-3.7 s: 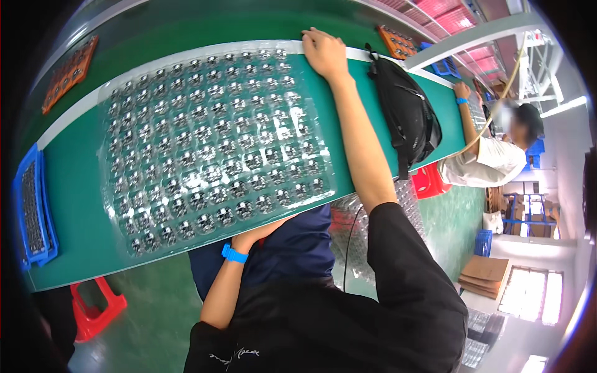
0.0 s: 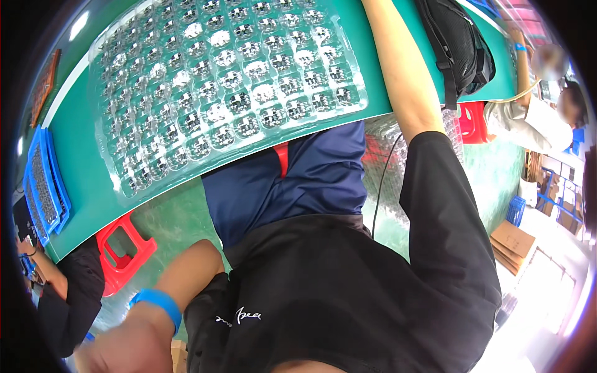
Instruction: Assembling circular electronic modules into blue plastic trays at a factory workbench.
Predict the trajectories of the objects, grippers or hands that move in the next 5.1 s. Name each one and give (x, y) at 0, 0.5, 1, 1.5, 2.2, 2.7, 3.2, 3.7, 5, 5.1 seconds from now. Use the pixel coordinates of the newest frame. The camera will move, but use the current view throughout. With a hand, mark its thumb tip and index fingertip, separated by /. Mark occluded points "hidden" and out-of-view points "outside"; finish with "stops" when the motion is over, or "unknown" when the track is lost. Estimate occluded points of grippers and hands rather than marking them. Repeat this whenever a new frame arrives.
right hand: outside outside outside outside outside (470, 17)/(451, 9) outside outside outside outside

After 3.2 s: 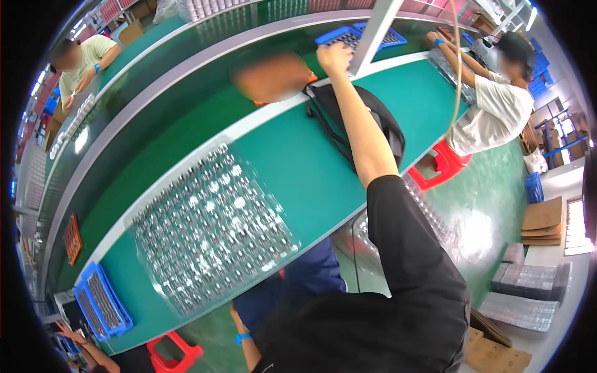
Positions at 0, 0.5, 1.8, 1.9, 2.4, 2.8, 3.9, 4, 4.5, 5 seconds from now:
blue plastic tray of grey housings: (343, 38) (340, 43) (288, 45) (277, 61) (239, 210) (235, 254) (233, 163) stops
blue plastic tray of grey housings: (390, 36) (390, 36) (390, 36) (390, 36) (390, 36) (390, 36) (348, 37) (345, 39) (346, 37) (241, 35)
left hand: (223, 278)/(222, 273) (221, 253)/(222, 248) (229, 277)/(231, 271) (232, 288)/(234, 282) (230, 302)/(229, 298) (181, 279)/(197, 270) (335, 45)/(335, 49) (336, 42)/(336, 44) (325, 33)/(319, 29) (213, 37)/(215, 38)
right hand: (320, 45)/(338, 46) (350, 38)/(374, 52) (310, 55)/(310, 57) (301, 70)/(300, 72) (280, 208)/(275, 210) (263, 252)/(265, 253) (415, 147)/(414, 161) (416, 148)/(415, 162) (422, 151)/(421, 163) (422, 149)/(423, 161)

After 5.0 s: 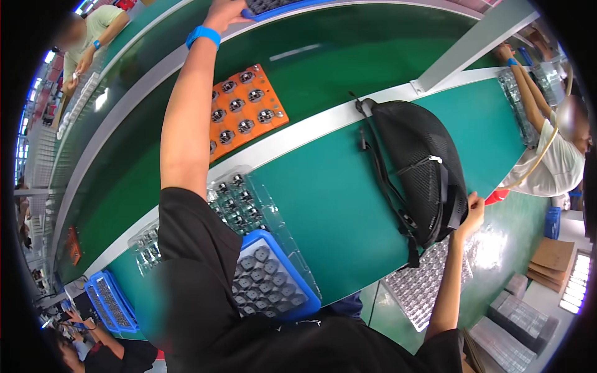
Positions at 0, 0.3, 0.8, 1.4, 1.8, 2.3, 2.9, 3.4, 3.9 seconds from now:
blue plastic tray of grey housings: (264, 280) (264, 280) (264, 280) (264, 280) (242, 300) (254, 285) stops
blue plastic tray of grey housings: (278, 6) (239, 16) (219, 26) hidden hidden hidden hidden hidden hidden
round electronic module: hidden hidden hidden hidden hidden hidden (215, 175) (207, 278) (208, 275)
round electronic module: hidden hidden hidden hidden hidden hidden (226, 178) (217, 276) (218, 271)
left hand: (241, 5)/(243, 6) (203, 24)/(202, 30) (184, 40)/(180, 46) (125, 243)/(134, 251) (214, 302)/(222, 301) (175, 260)/(170, 249) (212, 190)/(204, 180) (203, 287)/(198, 284) (205, 283)/(201, 278)
right hand: (473, 190)/(469, 203) (476, 194)/(471, 208) (476, 188)/(471, 200) (473, 195)/(469, 192) (319, 246)/(332, 250) (263, 210)/(272, 197) (232, 185)/(233, 176) (227, 279)/(222, 275) (226, 274)/(219, 269)

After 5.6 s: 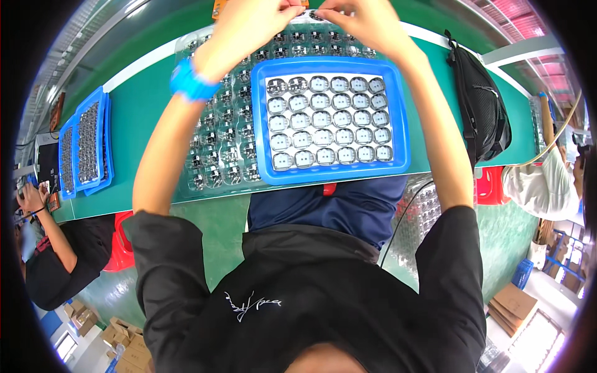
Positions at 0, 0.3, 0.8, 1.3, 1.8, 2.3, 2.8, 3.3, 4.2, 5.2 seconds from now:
round electronic module: (301, 11) (275, 105) stops
round electronic module: (316, 15) (300, 103) stops
round electronic module: hidden hidden hidden hidden (284, 21) (277, 19) (260, 115) (268, 122) (280, 123) (284, 121)
round electronic module: hidden hidden hidden hidden (368, 23) (363, 22) (362, 23) (363, 24) (299, 121) (298, 120)
left hand: (298, 8)/(288, 8) (264, 113)/(264, 106) (272, 114)/(272, 106) (275, 114)/(275, 107) (278, 21)/(271, 19) (274, 17)/(265, 18) (248, 121)/(251, 112) (254, 132)/(258, 123) (265, 132)/(266, 123) (274, 132)/(277, 122)
right hand: (324, 16)/(329, 12) (318, 113)/(318, 104) (311, 109)/(309, 99) (309, 109)/(310, 101) (369, 20)/(370, 16) (373, 26)/(370, 24) (370, 23)/(372, 22) (372, 27)/(370, 23) (316, 129)/(311, 118) (312, 128)/(312, 120)

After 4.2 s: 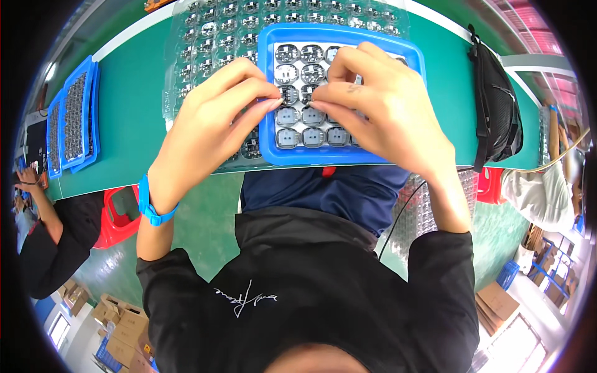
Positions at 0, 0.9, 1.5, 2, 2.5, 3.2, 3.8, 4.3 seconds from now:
round electronic module: hidden hidden (294, 5) (286, 37) (293, 114) (292, 115) (283, 115) (283, 115)
round electronic module: hidden hidden (315, 6) (326, 57) (313, 114) (310, 114) stops
round electronic module: hidden hidden hidden hidden hidden hidden (339, 5) (301, 83)
round electronic module: hidden hidden hidden hidden hidden hidden (354, 8) (335, 100)
left hand: (270, 103)/(271, 93) (279, 105)/(283, 94) (295, 6)/outside (272, 44)/(268, 36) (273, 129)/(280, 116) (275, 131)/(284, 118) (342, 2)/outside (286, 87)/(289, 77)
right hand: (329, 105)/(325, 92) (323, 104)/(324, 94) (324, 6)/(327, 1) (344, 57)/(345, 51) (329, 126)/(326, 114) (324, 129)/(321, 117) (362, 7)/(365, 7) (360, 107)/(354, 93)

